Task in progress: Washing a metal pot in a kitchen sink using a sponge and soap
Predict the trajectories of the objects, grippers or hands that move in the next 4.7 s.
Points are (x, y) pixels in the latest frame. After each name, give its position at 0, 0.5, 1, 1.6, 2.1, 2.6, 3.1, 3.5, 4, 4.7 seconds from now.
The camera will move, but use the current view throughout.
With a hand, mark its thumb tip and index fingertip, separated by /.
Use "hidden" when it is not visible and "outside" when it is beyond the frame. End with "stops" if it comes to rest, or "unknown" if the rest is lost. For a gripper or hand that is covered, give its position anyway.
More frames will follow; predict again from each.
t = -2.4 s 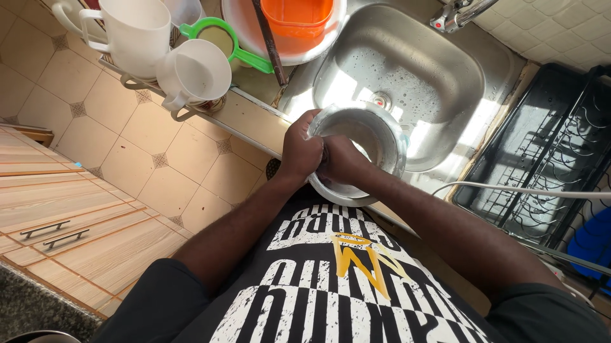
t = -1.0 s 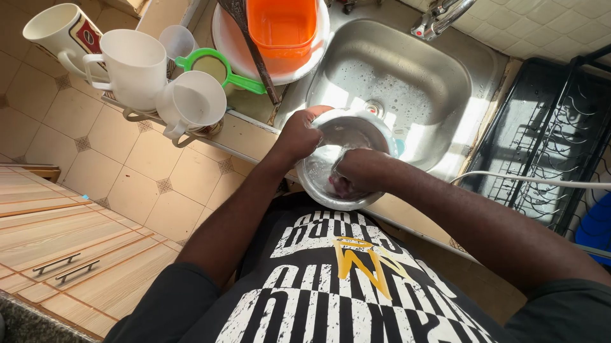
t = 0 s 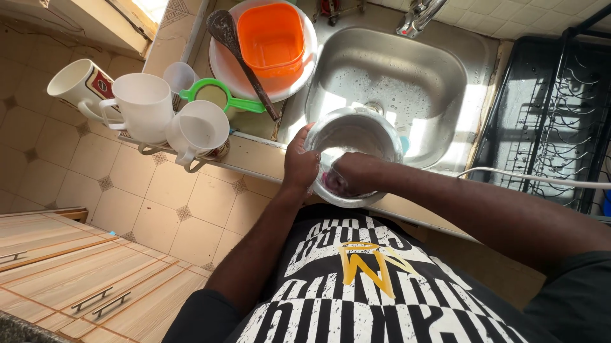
silver aluminium pot: (354, 156) (355, 155) (354, 148) (366, 151) (377, 152) (381, 155) (381, 138) (380, 125) (376, 123) (384, 130)
pink sponge: (333, 180) hidden hidden (344, 168) (371, 155) (401, 141) (435, 124) (427, 102) (403, 107) (412, 90)
left hand: (317, 160)/(320, 125) (322, 165)/(316, 130) (324, 161)/(315, 125) (331, 154)/(328, 121) (337, 151)/(351, 126) (365, 161)/(360, 159) (361, 132)/(352, 149) (363, 119)/(367, 138) (358, 118)/(365, 139) (369, 137)/(357, 166)
right hand: (340, 189)/(343, 183) (324, 163)/(332, 157) (332, 163)/(330, 156) (346, 197)/(351, 190) (374, 199)/(370, 181) (376, 186)/(387, 161) (444, 89)/(451, 103) (443, 69)/(445, 81) (390, 110)/(390, 90) (421, 98)/(406, 82)

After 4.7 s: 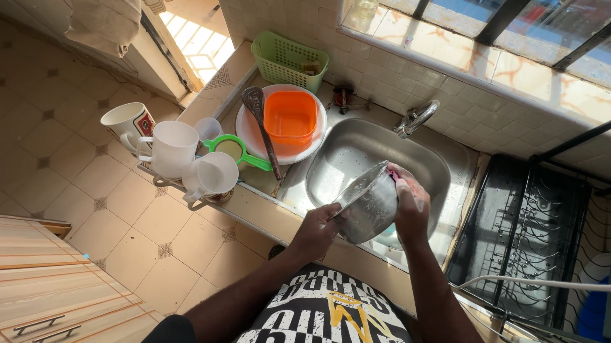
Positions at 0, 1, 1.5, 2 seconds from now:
silver aluminium pot: (366, 203) (351, 162) (251, 67) (201, 56)
pink sponge: (393, 175) (407, 178) (413, 180) (434, 189)
left hand: (352, 206)/(339, 229) (328, 201)/(324, 203) (241, 91)/(256, 75) (211, 44)/(208, 48)
right hand: (399, 183)/(390, 168) (366, 202)/(343, 188) (422, 176)/(401, 165) (441, 186)/(426, 173)

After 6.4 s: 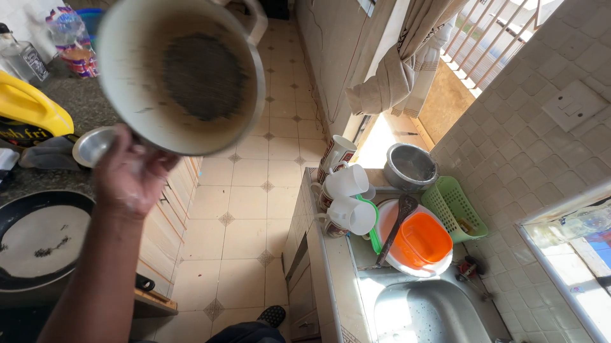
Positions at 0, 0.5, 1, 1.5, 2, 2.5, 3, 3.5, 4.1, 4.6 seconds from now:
two-handled copper-coloured pot with cream interior: (181, 71) (453, 296) outside outside (445, 335) (484, 329) (501, 335) (517, 342) (500, 334) outside
left hand: (124, 132)/(145, 122) (378, 259)/(389, 263) (416, 323)/(416, 334) (420, 321)/(412, 329) (410, 307)/(402, 314) (446, 323)/(431, 322) (448, 325)/(429, 317) (457, 331)/(439, 322) (453, 329)/(442, 325) (428, 342)/(412, 335)

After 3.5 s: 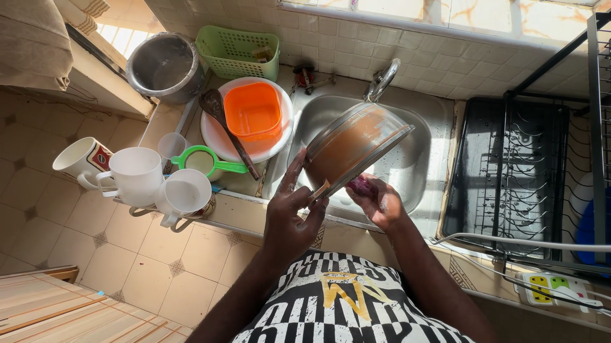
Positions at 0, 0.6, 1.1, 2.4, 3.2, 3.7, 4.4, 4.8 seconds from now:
pink sponge: (362, 187) (371, 182) hidden hidden hidden hidden hidden (323, 229)
two-handled copper-coloured pot with cream interior: (355, 148) (343, 158) (343, 182) (353, 203) (329, 227) (324, 242) (338, 225) (338, 217)
left hand: (325, 199)/(311, 212) (322, 201)/(314, 210) (328, 215)/(316, 228) (336, 234)/(325, 261) (313, 253)/(299, 272) (310, 265)/(305, 256) (308, 237)/(304, 209) (297, 227)/(294, 193)
right hand: (366, 177)/(360, 176) (377, 184)/(382, 179) (319, 216)/(306, 211) (351, 247)/(318, 237) (317, 266)/(301, 244) (320, 273)/(312, 265) (326, 263)/(330, 230) (321, 260)/(317, 235)

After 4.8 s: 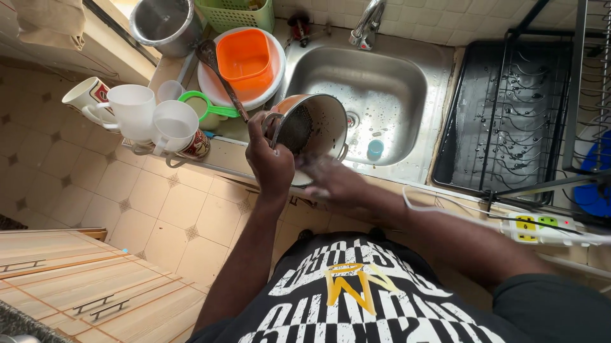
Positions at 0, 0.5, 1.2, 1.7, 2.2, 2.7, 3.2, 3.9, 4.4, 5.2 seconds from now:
pink sponge: (305, 161) (304, 156) hidden hidden hidden hidden hidden hidden hidden (318, 152)
two-handled copper-coloured pot with cream interior: (309, 136) (308, 125) (306, 133) (326, 141) (335, 136) (334, 136) (330, 135) (322, 132) (306, 151) (304, 150)
left hand: (271, 146)/(265, 108) (270, 127)/(262, 85) (270, 140)/(274, 99) (301, 124)/(319, 104) (316, 110)/(334, 97) (311, 112)/(331, 94) (305, 114)/(321, 96) (320, 162)/(298, 120) (286, 170)/(272, 122) (267, 156)/(263, 131)
right hand: (299, 185)/(301, 170) (316, 170)/(308, 158) (290, 185)/(292, 187) (322, 194)/(328, 175) (292, 195)/(291, 169) (319, 193)/(334, 167) (321, 186)/(309, 169) (314, 180)/(310, 187) (296, 196)/(293, 201) (322, 198)/(327, 160)

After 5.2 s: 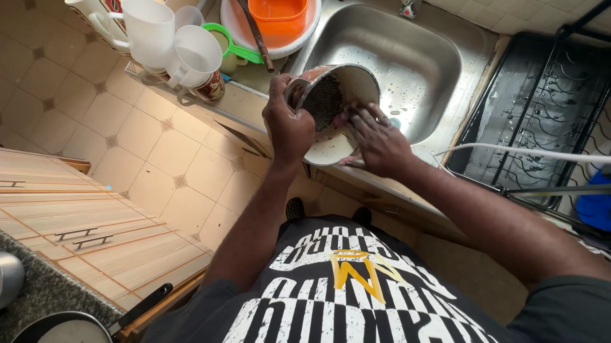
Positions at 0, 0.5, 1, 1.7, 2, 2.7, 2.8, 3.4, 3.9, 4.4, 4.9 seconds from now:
two-handled copper-coloured pot with cream interior: (335, 112) (338, 112) (343, 110) (341, 110) (339, 113) (347, 119) (353, 121) (363, 123) (363, 118) (366, 109) (361, 106)
left hand: (294, 112)/(296, 82) (298, 110)/(300, 79) (304, 99)/(307, 79) (310, 99)/(309, 68) (296, 109)/(298, 95) (329, 129)/(348, 82) (338, 127)/(361, 81) (367, 95)/(376, 78) (369, 88)/(377, 76) (381, 74)/(389, 62) (379, 70)/(381, 58)
right hand: (337, 168)/(348, 130) (307, 190)/(305, 150) (310, 182)/(309, 145) (316, 164)/(314, 150) (306, 156)/(305, 141) (318, 162)/(311, 161) (323, 163)/(317, 164) (342, 166)/(364, 145) (322, 181)/(316, 146) (333, 164)/(338, 138) (336, 160)/(323, 137)

